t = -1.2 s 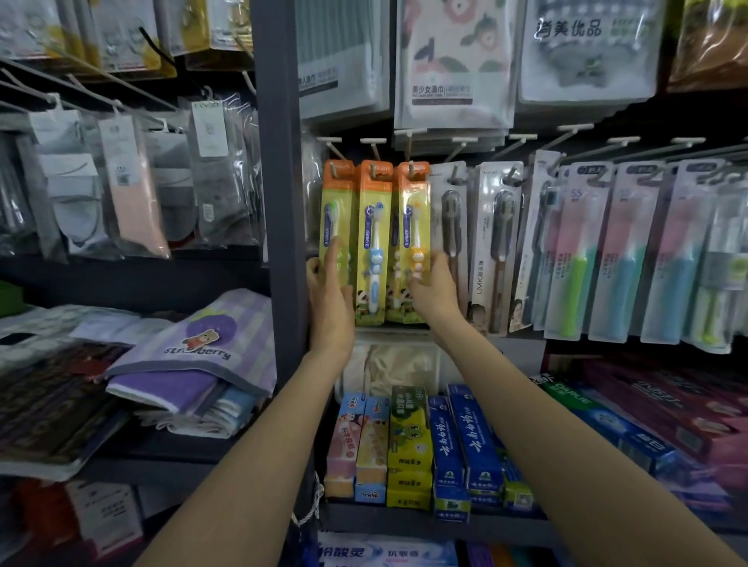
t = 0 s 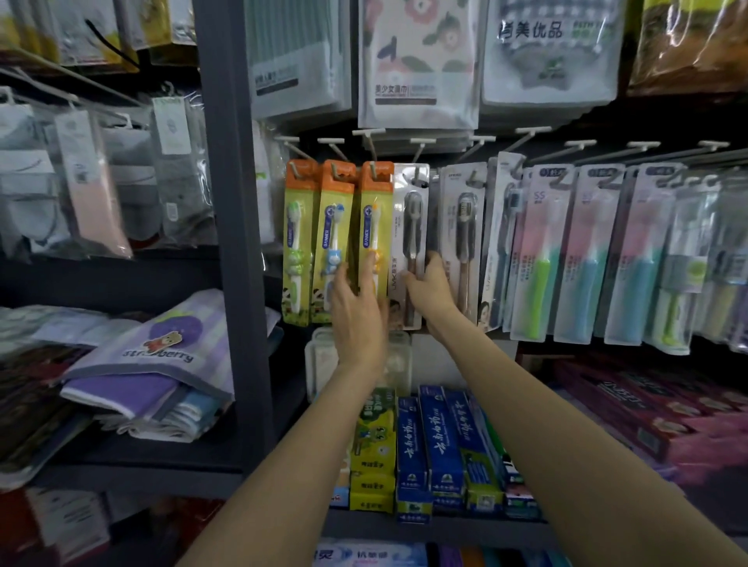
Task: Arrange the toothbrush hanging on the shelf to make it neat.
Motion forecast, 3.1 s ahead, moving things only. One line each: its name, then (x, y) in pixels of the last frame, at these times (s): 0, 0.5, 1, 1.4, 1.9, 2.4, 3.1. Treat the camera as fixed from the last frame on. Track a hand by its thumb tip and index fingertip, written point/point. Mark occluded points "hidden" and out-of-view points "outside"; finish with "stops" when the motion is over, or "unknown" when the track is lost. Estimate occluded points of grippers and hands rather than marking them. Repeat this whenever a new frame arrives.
left hand: (374, 299)/(366, 248) (372, 290)/(360, 241) (372, 305)/(360, 262) (387, 301)/(396, 253) (414, 302)/(430, 251) (412, 305)/(428, 258) (468, 294)/(490, 248)
right hand: (404, 271)/(423, 251) (414, 275)/(427, 246) (410, 296)/(433, 265) (471, 271)/(493, 240) (472, 263)/(489, 213) (479, 267)/(491, 220) (533, 266)/(547, 235)

